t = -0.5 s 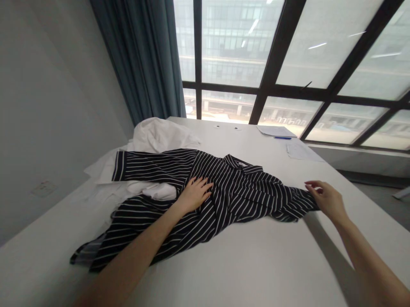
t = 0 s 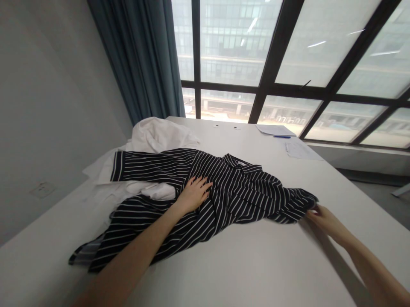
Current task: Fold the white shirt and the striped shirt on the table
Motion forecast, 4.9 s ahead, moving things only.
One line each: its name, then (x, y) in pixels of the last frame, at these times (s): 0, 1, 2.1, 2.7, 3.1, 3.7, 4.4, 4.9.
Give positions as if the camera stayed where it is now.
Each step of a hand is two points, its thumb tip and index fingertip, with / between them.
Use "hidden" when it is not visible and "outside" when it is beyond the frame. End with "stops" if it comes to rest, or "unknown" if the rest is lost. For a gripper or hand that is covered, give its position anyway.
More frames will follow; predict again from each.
black and white striped shirt: (204, 207) (203, 208) (209, 206) (211, 200) (212, 200) (210, 201) (211, 197) (213, 197)
left hand: (208, 192)/(212, 184) (208, 191)/(212, 184) (216, 181)/(215, 181) (228, 174)/(224, 163) (220, 171)/(219, 164) (187, 243)/(197, 226) (184, 185)/(185, 184) (182, 203)/(187, 185)
right hand: (300, 209)/(299, 205) (305, 199)/(305, 202) (267, 187)/(263, 186) (246, 167)/(247, 164) (255, 175)/(249, 171) (252, 202)/(245, 198) (259, 194)/(255, 194) (244, 212)/(237, 210)

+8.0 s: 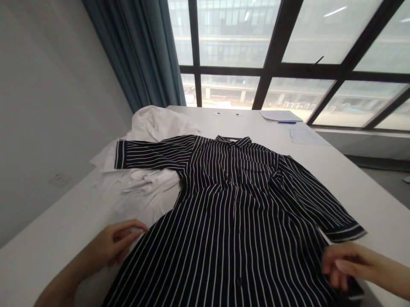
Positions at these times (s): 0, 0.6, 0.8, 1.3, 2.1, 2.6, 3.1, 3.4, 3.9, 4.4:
left hand: (142, 231)/(145, 233) (185, 191)/(180, 192) (175, 188)/(176, 190) (204, 191)/(207, 191) (220, 178)/(222, 170) (207, 158)/(211, 154) (202, 146)/(203, 141) (196, 139)/(197, 136) (196, 137)/(200, 133) (208, 143)/(210, 143)

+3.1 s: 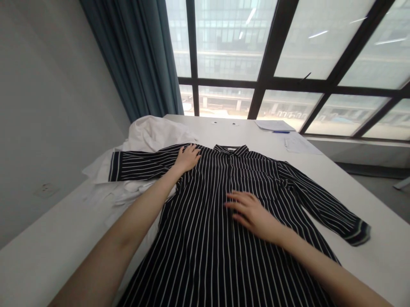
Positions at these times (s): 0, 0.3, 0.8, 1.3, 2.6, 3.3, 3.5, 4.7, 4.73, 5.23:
left hand: (199, 155)/(200, 151) (193, 148)/(195, 145) (193, 146)/(198, 142) (206, 152)/(208, 152) (208, 151)/(215, 149) (223, 161)/(219, 154) (224, 162)/(225, 156) (233, 170)/(230, 160) (233, 170)/(230, 160) (225, 162)/(223, 155)
right hand: (235, 217)/(226, 206) (260, 165)/(257, 162) (267, 162)/(265, 159) (298, 171)/(297, 170) (252, 156)/(248, 150) (246, 158)/(246, 154) (258, 161)/(258, 159) (272, 164)/(270, 161) (269, 163)/(267, 159) (258, 158)/(257, 155)

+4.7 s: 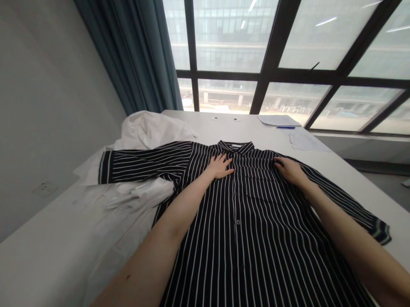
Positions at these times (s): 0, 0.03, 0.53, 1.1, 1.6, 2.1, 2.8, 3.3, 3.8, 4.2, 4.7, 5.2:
black and white striped shirt: (237, 214) (238, 214) (237, 211) (238, 212) (238, 213) (238, 216) (235, 214) (235, 214) (239, 223) (240, 228) stops
left hand: (234, 169)/(232, 159) (234, 169)/(232, 159) (226, 160)/(224, 153) (231, 168)/(230, 160) (242, 192)/(244, 181) (243, 193)/(245, 184) (215, 161)/(212, 155) (212, 164)/(214, 156) (209, 182)/(212, 172) (209, 243)/(217, 220) outside outside
right hand: (276, 163)/(274, 159) (273, 162)/(271, 158) (261, 157)/(260, 153) (295, 171)/(291, 165) (336, 196)/(329, 186) unknown

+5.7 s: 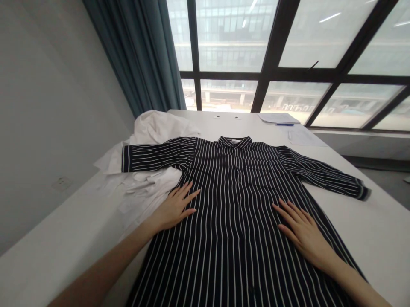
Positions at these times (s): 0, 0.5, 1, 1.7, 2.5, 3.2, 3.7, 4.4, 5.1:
black and white striped shirt: (240, 209) (240, 210) (239, 205) (239, 205) (238, 204) (239, 204) (238, 203) stops
left hand: (195, 209)/(199, 191) (219, 188)/(222, 176) (242, 180)/(239, 168) (240, 176)/(239, 167) (233, 163)/(232, 155) (234, 164)/(231, 156) (228, 158)/(229, 155) (227, 154)/(222, 146) (234, 165)/(233, 158)
right hand: (277, 226)/(271, 207) (265, 181)/(261, 180) (249, 168)/(248, 163) (260, 166)/(261, 159) (244, 162)/(244, 161) (257, 152)/(257, 149) (241, 166)/(237, 161) (240, 165)/(237, 160) (248, 165)/(244, 159)

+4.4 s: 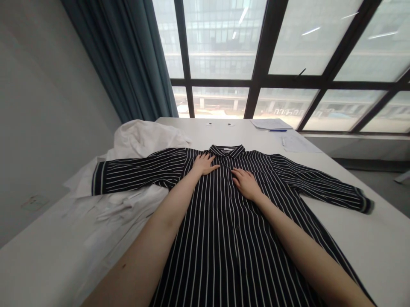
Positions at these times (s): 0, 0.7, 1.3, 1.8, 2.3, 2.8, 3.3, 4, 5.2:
left hand: (219, 165)/(214, 156) (227, 177)/(226, 169) (221, 178)/(221, 170) (211, 173)/(210, 165) (229, 184)/(228, 172) stops
right hand: (234, 178)/(230, 171) (242, 177)/(238, 170) (247, 174)/(247, 168) (257, 171)/(257, 166) (238, 179)/(234, 172) (250, 174)/(246, 169) (243, 178)/(242, 171) (247, 175)/(242, 170) (243, 148)/(240, 145)

